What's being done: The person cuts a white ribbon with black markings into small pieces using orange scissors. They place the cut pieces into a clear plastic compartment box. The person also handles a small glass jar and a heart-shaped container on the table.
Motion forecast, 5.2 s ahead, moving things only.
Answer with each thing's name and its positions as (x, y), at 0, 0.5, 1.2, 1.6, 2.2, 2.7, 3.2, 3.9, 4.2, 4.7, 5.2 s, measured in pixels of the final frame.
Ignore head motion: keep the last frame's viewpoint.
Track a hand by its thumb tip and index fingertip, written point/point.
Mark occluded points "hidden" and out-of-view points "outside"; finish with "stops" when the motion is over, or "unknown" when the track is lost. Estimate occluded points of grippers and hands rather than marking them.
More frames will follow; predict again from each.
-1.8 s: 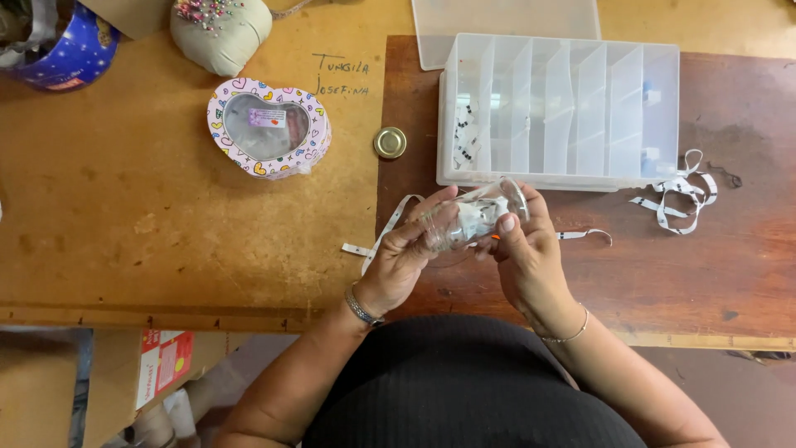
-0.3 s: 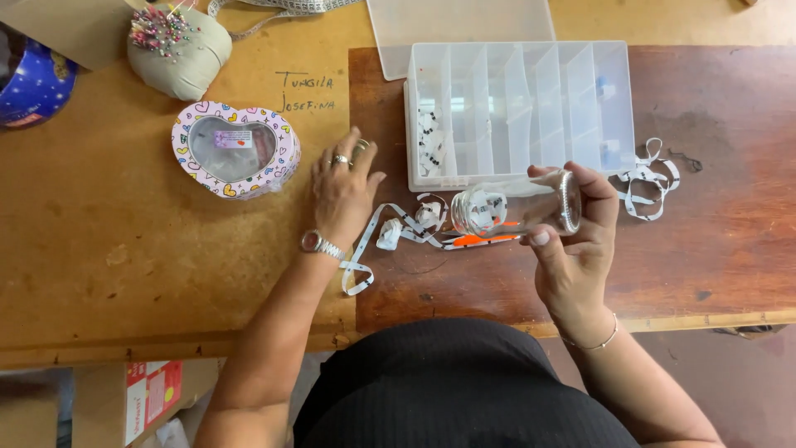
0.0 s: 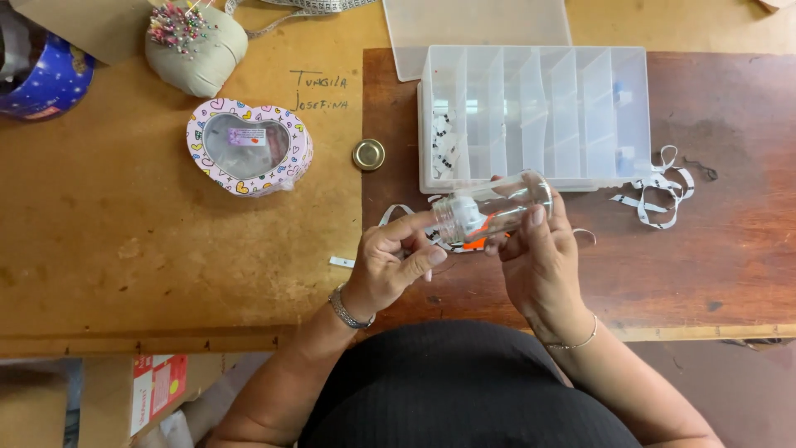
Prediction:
small glass jar: (493, 209) (466, 240) (462, 259) (551, 212) (488, 229) (453, 265) (398, 273) (187, 228) (176, 231) stops
gold metal jar lid: (368, 154) (368, 154) (368, 154) (368, 154) (426, 208) (420, 247) (356, 265) (176, 227) (154, 231) stops
orange scissors: (473, 241) (473, 241) (473, 241) (473, 241) (473, 241) (473, 241) (473, 241) (473, 241) (473, 241) (475, 249) (563, 249)
small coil of white ribbon: (465, 217) (487, 233) (425, 270) (345, 222) (330, 206) stops
left hand: (444, 253)/(450, 216) (453, 290)/(476, 246) (434, 283)/(444, 282) (379, 216)/(340, 186) (425, 220)/(419, 184) (412, 219)/(431, 233) (369, 281)/(354, 244) (232, 215)/(180, 203) (388, 238)/(376, 230) (383, 224)/(374, 224) (396, 240)/(386, 238)
right hand: (539, 210)/(528, 178) (500, 243)/(499, 204) (480, 287)/(512, 222) (596, 219)/(589, 185) (532, 226)/(508, 209) (451, 301)/(471, 264) (453, 322)/(457, 240) (493, 293)/(490, 276) (502, 262)/(500, 228) (501, 254)/(482, 233) (542, 257)/(554, 233)

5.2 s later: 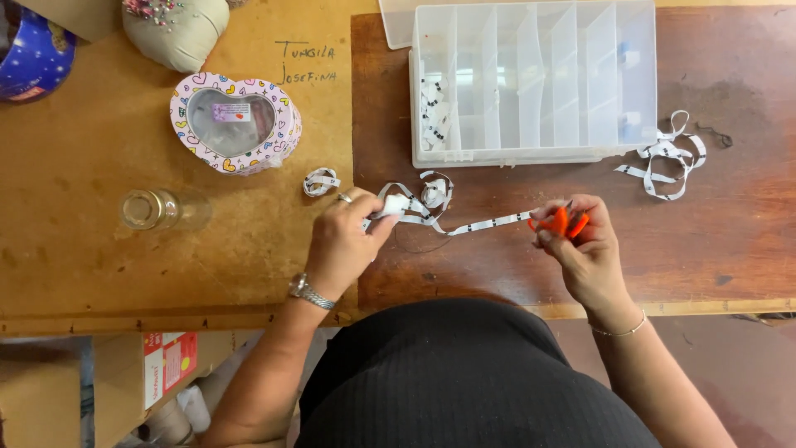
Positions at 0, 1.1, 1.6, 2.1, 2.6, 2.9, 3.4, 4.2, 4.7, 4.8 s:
orange scissors: (563, 223) (502, 204) (508, 224) (620, 226) (795, 236) outside (527, 292) (614, 248) (561, 256) (543, 260)
wide white marked ribbon: (393, 205) (443, 193) (399, 213) (412, 258) (466, 223) (455, 219) (461, 287) (336, 212) (156, 28) (162, 19)
left hand: (390, 217)/(380, 215) (403, 194)/(428, 203) (342, 203)/(355, 206) (224, 248)/(242, 277) (126, 248)/(156, 281) (92, 217)/(105, 214) (479, 312)/(486, 246) (151, 164)/(155, 132) (34, 61)/outside (71, 16)/outside
right hand: (541, 232)/(554, 207) (469, 196)/(474, 194) (470, 224)/(467, 213) (609, 211)/(613, 202) (782, 226)/outside (795, 226)/outside (484, 303)/(478, 296) (564, 251)/(566, 253) (526, 259)/(518, 257) (516, 260)/(509, 253)

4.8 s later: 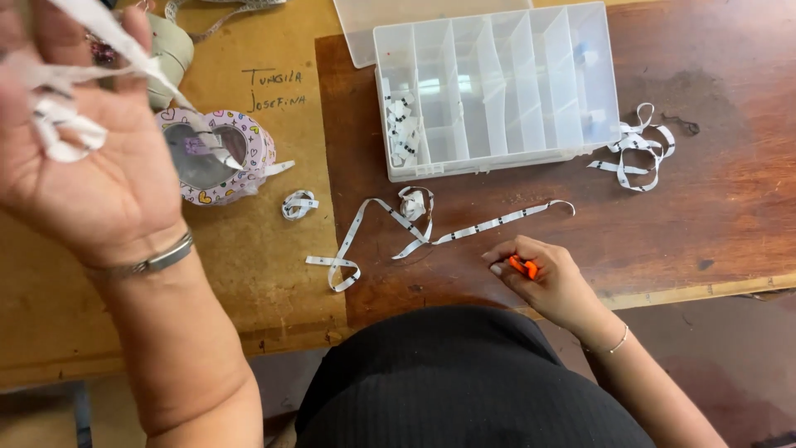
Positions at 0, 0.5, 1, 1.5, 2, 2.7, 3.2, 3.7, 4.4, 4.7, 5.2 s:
orange scissors: (522, 266) (478, 234) (486, 212) (499, 216) (531, 226) (498, 237) (499, 271) (512, 270) (553, 239) (537, 219) (515, 235)
wide white marked ribbon: (112, 72) (328, 128) (337, 146) stops
long narrow white marked ribbon: (410, 228) (410, 228) (410, 228) (410, 228) (410, 228) (410, 228) (456, 278) (445, 280) (469, 254) (462, 238) (445, 228)
short white ribbon strip: (423, 236) (423, 236) (454, 206) (464, 204) (496, 209) (462, 219) (432, 210) (432, 210) (432, 210) (432, 210) hidden
left hand: (11, 86)/(12, 20) (330, 119)/(323, 75) (338, 186)/(327, 189) (453, 249)/(443, 242) (448, 298)/(431, 302) (429, 263)/(420, 258) (458, 302)/(453, 297) (453, 279)/(461, 221) (458, 266)/(461, 220) (462, 273)/(473, 250) (454, 239)/(422, 232)
right hand: (498, 267)/(490, 261) (454, 230)/(461, 222) (446, 215)/(454, 214) (459, 222)/(464, 215) (491, 227)/(501, 223) (478, 232)/(480, 223) (466, 288)/(456, 239) (468, 273)/(468, 266) (507, 262)/(490, 232) (494, 240)/(475, 190) (478, 256)/(452, 190)

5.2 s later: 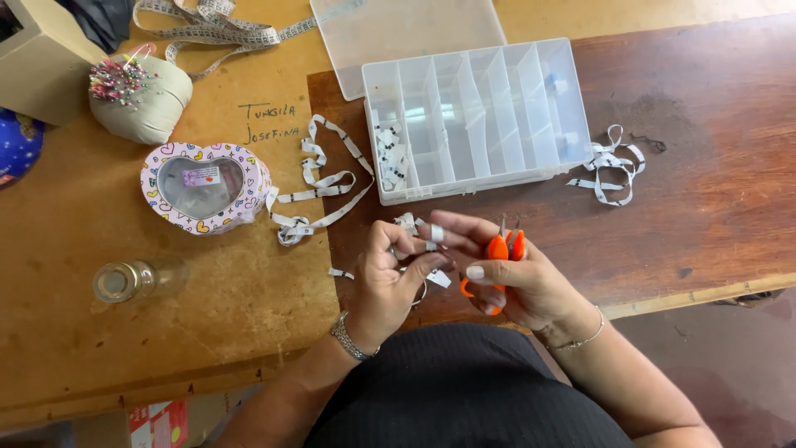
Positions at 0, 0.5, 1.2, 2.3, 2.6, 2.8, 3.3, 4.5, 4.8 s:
orange scissors: (501, 253) (473, 259) (488, 207) (502, 185) (502, 174) (490, 185) (493, 189) (487, 174) (491, 191)
long narrow white marked ribbon: (435, 249) (430, 256) (446, 233) (456, 218) (445, 215) (450, 214) (444, 225) (452, 214) (455, 227)
left hand: (444, 259)/(414, 254) (438, 240)/(439, 203) (460, 254)/(450, 174) (461, 231)/(450, 213) (459, 226)/(458, 169) (463, 225)/(454, 157) (456, 210)/(425, 122) (461, 221)/(440, 133) (463, 223)/(444, 150)
right hand: (468, 274)/(440, 213) (430, 269)/(435, 260) (468, 218)/(474, 179) (459, 186)/(458, 190) (481, 184)/(494, 143) (463, 200)/(478, 163) (455, 193)/(471, 171) (463, 184)/(477, 157) (457, 192)/(452, 200)

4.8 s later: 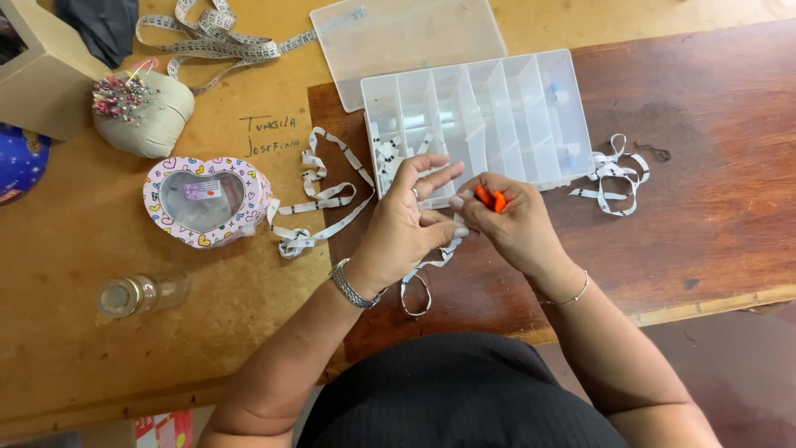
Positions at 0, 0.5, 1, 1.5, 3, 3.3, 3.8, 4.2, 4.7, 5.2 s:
orange scissors: (490, 199) (492, 188) (477, 183) (490, 183) (499, 189) (496, 171) (478, 189) (489, 204) (497, 176) (475, 190)
long narrow white marked ribbon: (453, 236) (448, 222) (448, 223) (455, 227) (457, 218) (450, 218) (455, 220) (451, 225) (450, 219) (448, 218)
left hand: (462, 232)/(443, 158) (462, 234)/(453, 166) (458, 230)/(436, 148) (465, 242)/(460, 209) (460, 233)/(447, 182) (462, 235)/(461, 179) (468, 239)/(459, 167) (460, 230)/(433, 146) (462, 235)/(458, 183) (462, 224)/(450, 166)
right hand: (455, 200)/(451, 208) (472, 197)/(485, 165) (461, 193)/(475, 170) (457, 183)/(457, 176) (459, 190)/(464, 196) (486, 178)/(493, 146) (464, 196)/(468, 171) (455, 207)/(460, 209) (478, 185)/(489, 148) (458, 202)/(462, 175)

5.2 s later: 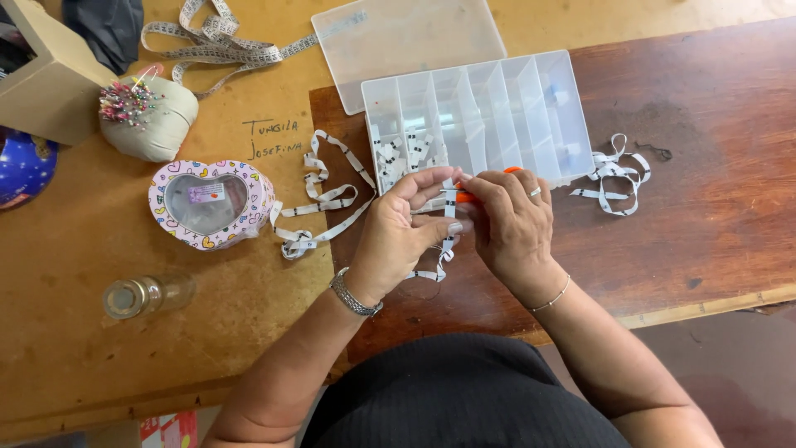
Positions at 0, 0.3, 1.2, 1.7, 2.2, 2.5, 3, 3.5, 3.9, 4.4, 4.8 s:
orange scissors: (475, 192) (475, 193) (493, 190) (481, 196) (501, 199) (498, 188) (483, 197) (473, 194) (494, 197) (501, 169) (477, 196)
long narrow white marked ribbon: (449, 219) (449, 220) (456, 225) (451, 221) (452, 226) (458, 221) (451, 218) (447, 222) (444, 236) (449, 216) (451, 220)
left hand: (462, 225)/(450, 168) (461, 230)/(448, 167) (466, 235)/(455, 208) (466, 235)/(454, 169) (463, 230)/(430, 143) (465, 238)/(451, 210) (468, 231)/(456, 171) (461, 226)/(448, 166) (455, 221)/(415, 132) (464, 233)/(459, 181) (466, 226)/(454, 165)
right hand: (459, 203)/(462, 177) (457, 205)/(463, 174) (455, 188)/(454, 195) (463, 207)/(471, 175) (463, 204)/(474, 189) (453, 190)/(459, 198) (465, 210)/(474, 175) (454, 205)/(457, 176) (460, 204)/(469, 188) (482, 178)/(494, 143) (460, 208)/(460, 173)

